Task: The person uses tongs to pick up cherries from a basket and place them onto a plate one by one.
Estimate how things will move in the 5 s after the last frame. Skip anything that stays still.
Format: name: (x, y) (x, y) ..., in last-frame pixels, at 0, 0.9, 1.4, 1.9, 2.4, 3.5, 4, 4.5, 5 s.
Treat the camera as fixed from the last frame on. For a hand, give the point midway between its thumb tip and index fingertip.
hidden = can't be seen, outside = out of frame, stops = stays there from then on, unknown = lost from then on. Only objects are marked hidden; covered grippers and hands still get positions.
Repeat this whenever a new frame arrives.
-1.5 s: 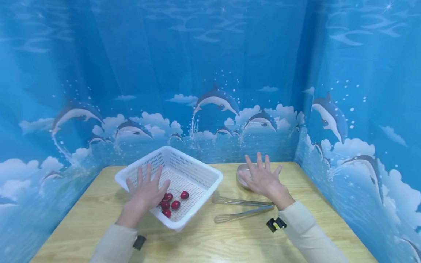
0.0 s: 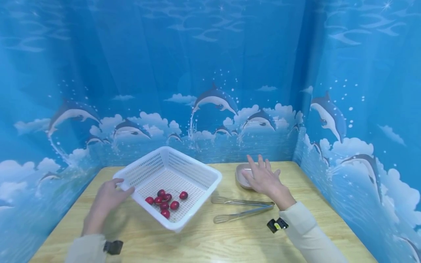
metal tongs: (245, 208) (245, 208) (245, 208) (245, 208) (245, 208) (243, 206) (246, 197) (246, 196) (247, 193)
left hand: (126, 184) (131, 188) stops

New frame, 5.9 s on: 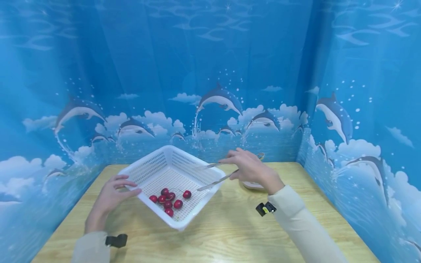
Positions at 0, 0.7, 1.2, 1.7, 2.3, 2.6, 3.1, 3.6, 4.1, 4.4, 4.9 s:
metal tongs: (229, 169) (217, 166) (209, 166) (200, 167) (197, 174) (196, 174) (196, 174) (197, 173) (191, 169) (187, 170) (188, 171)
red cherry: (187, 194) (187, 194) (187, 194) (187, 194) (187, 194) (187, 194) (187, 193) (186, 186) (178, 188) (180, 187) (183, 187)
right hand: (223, 171) (213, 167) (206, 168) (199, 169) (197, 175) (197, 175) (197, 174) (197, 172) (191, 167) (186, 169) (186, 169)

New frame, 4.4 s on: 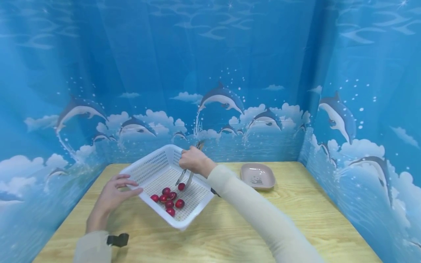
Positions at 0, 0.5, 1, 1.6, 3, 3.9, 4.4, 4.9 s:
metal tongs: (189, 169) (190, 170) (195, 163) (202, 159) (240, 154) (254, 156) (260, 157) (267, 161)
red cherry: (182, 186) (184, 186) (184, 181) (185, 175) (214, 161) (227, 163) (232, 163) (239, 166)
right hand: (187, 168) (188, 169) (194, 165) (200, 161) (238, 156) (251, 159) (256, 160) (262, 164)

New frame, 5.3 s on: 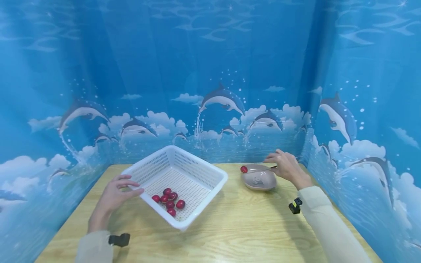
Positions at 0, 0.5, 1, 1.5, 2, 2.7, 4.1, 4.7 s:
metal tongs: (270, 165) (271, 166) (274, 166) (275, 167) (275, 168) (266, 157) (227, 158) (212, 161)
red cherry: (244, 169) (246, 170) (250, 171) stops
right hand: (266, 167) (268, 168) (270, 169) (271, 170) (272, 169) (260, 158) (223, 161) (208, 165)

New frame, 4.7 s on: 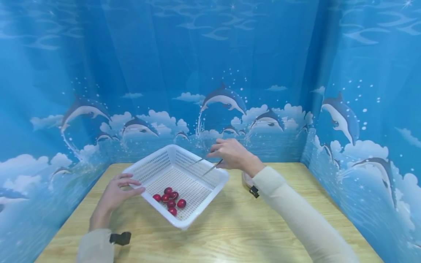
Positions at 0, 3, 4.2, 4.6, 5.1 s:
metal tongs: (214, 160) (198, 174) (222, 167) (230, 165) (237, 164)
red cherry: (182, 204) (179, 193) (197, 179) (202, 176) (209, 174)
right hand: (209, 164) (195, 175) (221, 169) (227, 168) (234, 166)

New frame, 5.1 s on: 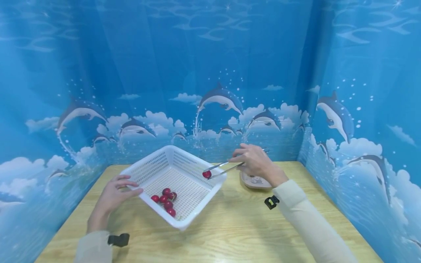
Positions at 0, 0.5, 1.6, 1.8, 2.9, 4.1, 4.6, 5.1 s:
metal tongs: (235, 164) (242, 162) (261, 158) (266, 160) (279, 165) (285, 171) stops
red cherry: (207, 174) (213, 172) (231, 166) (237, 166) (251, 169) (260, 173) stops
right hand: (232, 166) (239, 163) (258, 162) (263, 163) (275, 168) (283, 173) stops

